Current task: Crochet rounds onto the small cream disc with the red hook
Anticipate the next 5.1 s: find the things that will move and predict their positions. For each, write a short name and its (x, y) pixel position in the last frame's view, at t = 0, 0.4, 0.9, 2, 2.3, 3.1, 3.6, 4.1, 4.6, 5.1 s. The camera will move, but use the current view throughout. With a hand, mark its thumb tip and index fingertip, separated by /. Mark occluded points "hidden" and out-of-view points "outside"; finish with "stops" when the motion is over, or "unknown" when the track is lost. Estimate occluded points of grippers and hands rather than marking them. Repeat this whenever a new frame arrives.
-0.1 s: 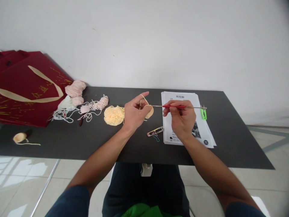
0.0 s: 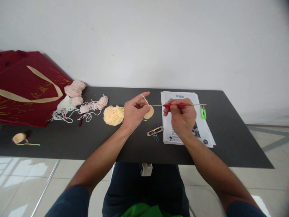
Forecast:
red crochet hook: (174, 105) (174, 103) (168, 103) (171, 101) (172, 104) (170, 102) (164, 104) (165, 105) (173, 105) (170, 108)
left hand: (150, 106)/(150, 93) (151, 106)/(150, 95) (153, 104)/(149, 93) (151, 105)/(149, 92) (149, 108)/(150, 94) (151, 109)/(152, 101) (153, 106)/(149, 91) (152, 108)/(150, 94) (150, 106)/(145, 92) (148, 105)/(144, 93)
right hand: (172, 104)/(174, 104) (172, 102)/(175, 102) (167, 101)/(168, 101) (170, 102)/(172, 101) (171, 103)/(172, 102) (172, 100)/(172, 101) (164, 102)/(163, 102) (164, 102)/(164, 103) (170, 103)/(172, 104) (166, 107)/(168, 106)

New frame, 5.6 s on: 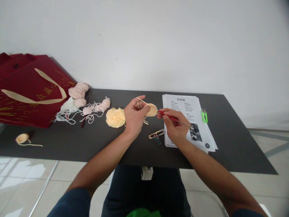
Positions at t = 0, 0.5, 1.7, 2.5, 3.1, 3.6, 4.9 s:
red crochet hook: (168, 116) (167, 115) (177, 109) (170, 107) (167, 117) (170, 108) (173, 108)
small cream crocheted disc: (152, 110) (154, 110) (151, 114) (154, 113) (154, 112) (153, 115) (144, 116)
left hand: (151, 106)/(145, 97) (154, 106)/(148, 97) (152, 110)/(152, 97) (157, 108)/(154, 103) (156, 106)/(150, 96) (157, 109)/(153, 97) (149, 113)/(155, 104)
right hand: (163, 116)/(165, 114) (163, 116)/(165, 113) (175, 107)/(177, 108) (169, 104)/(167, 105) (160, 115)/(160, 110) (167, 106)/(167, 107) (171, 107)/(173, 108)

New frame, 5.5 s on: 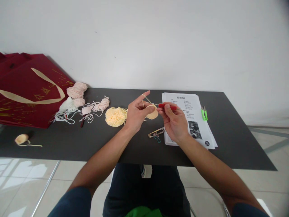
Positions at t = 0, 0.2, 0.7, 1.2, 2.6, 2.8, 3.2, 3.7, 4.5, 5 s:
red crochet hook: (168, 106) (168, 106) (173, 108) (174, 109) (169, 112) (169, 110) (162, 116) (167, 112) (170, 110) (175, 102)
small cream crocheted disc: (153, 113) (152, 112) (153, 112) (152, 113) (150, 108) (149, 109) (150, 108) (151, 108) (148, 109) (154, 114)
left hand: (156, 107)/(149, 92) (155, 108)/(153, 97) (153, 108)/(150, 95) (151, 107)/(149, 97) (149, 103)/(145, 97) (147, 104)/(145, 97) (150, 104)/(146, 97) (152, 103)/(144, 92) (147, 105)/(146, 94) (154, 110)/(155, 98)
right hand: (166, 104)/(165, 104) (166, 104)/(165, 104) (168, 106)/(169, 107) (168, 108)/(169, 108) (162, 110)/(162, 107) (162, 108)/(162, 106) (158, 119)/(156, 114) (160, 111)/(161, 106) (165, 108)/(165, 106) (176, 96)/(173, 102)

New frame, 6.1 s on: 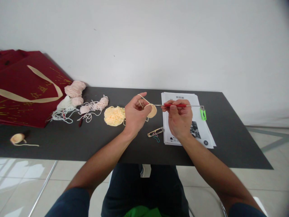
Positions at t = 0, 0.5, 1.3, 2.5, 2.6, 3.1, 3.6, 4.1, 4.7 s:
red crochet hook: (174, 105) (171, 111) (165, 112) (177, 105) (178, 106) (171, 104) (169, 108) (164, 114) (171, 105)
left hand: (152, 105)/(147, 93) (150, 104)/(145, 94) (152, 102)/(146, 94) (153, 108)/(151, 95) (152, 108)/(151, 95) (155, 107)/(152, 97) (155, 106)/(150, 90) (154, 103)/(149, 93) (156, 107)/(152, 94)
right hand: (172, 104)/(175, 104) (165, 110)/(167, 109) (159, 113)/(159, 108) (173, 105)/(176, 105) (173, 105)/(177, 105) (170, 102)/(171, 102) (165, 106)/(168, 105) (158, 115)/(159, 111) (169, 104)/(170, 105)

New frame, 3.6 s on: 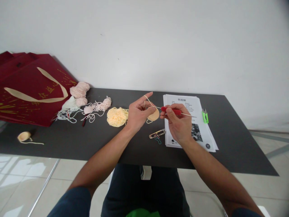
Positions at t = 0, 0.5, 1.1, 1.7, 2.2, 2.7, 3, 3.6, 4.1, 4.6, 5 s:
red crochet hook: (171, 110) (166, 116) (173, 107) (176, 108) (174, 107) (168, 108) (170, 109) (176, 110) (174, 112) (168, 117) (167, 113)
small cream crocheted disc: (154, 114) (152, 114) (153, 115) (148, 115) (148, 115) (153, 114) (154, 115) (153, 113) (154, 112) stops
left hand: (157, 108)/(152, 93) (156, 105)/(152, 95) (158, 109)/(154, 96) (153, 111)/(154, 97) (155, 113)/(156, 106) (157, 109)/(153, 94) (155, 110)/(154, 97) (153, 108)/(149, 94) (152, 107)/(148, 96) (150, 106)/(146, 96) (152, 104)/(145, 95)
right hand: (167, 108)/(170, 107) (160, 117)/(161, 112) (171, 106)/(172, 107) (175, 107)/(175, 108) (174, 105)/(174, 107) (168, 106)/(167, 106) (169, 107)/(168, 108) (173, 108)/(174, 109) (169, 110)/(170, 110) (164, 116)/(163, 115) (163, 111)/(163, 108)

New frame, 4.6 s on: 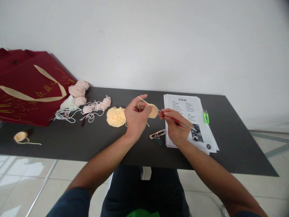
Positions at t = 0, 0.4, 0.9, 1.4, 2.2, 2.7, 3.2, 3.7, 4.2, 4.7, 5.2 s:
red crochet hook: (170, 118) (169, 113) (172, 111) (179, 113) (172, 107) (166, 117) (176, 108) (179, 110) (176, 107) (170, 108) (172, 107)
small cream crocheted disc: (153, 111) (154, 110) (156, 110) (153, 113) (155, 114) (153, 113) (151, 113) (147, 116) (147, 115) (155, 114) (157, 116)
left hand: (151, 106)/(147, 96) (153, 104)/(146, 95) (156, 105)/(150, 94) (154, 108)/(149, 93) (158, 108)/(153, 95) (157, 104)/(153, 95) (157, 109)/(153, 95) (152, 112)/(156, 98) (154, 112)/(156, 104) (159, 109)/(153, 93) (158, 111)/(157, 98)
right hand: (165, 116)/(165, 115) (164, 111)/(164, 108) (167, 110)/(167, 107) (172, 111)/(175, 111) (170, 105)/(170, 105) (162, 118)/(163, 114) (173, 107)/(175, 106) (175, 110)/(177, 109) (174, 106)/(176, 107) (169, 106)/(169, 106) (169, 107)/(171, 107)

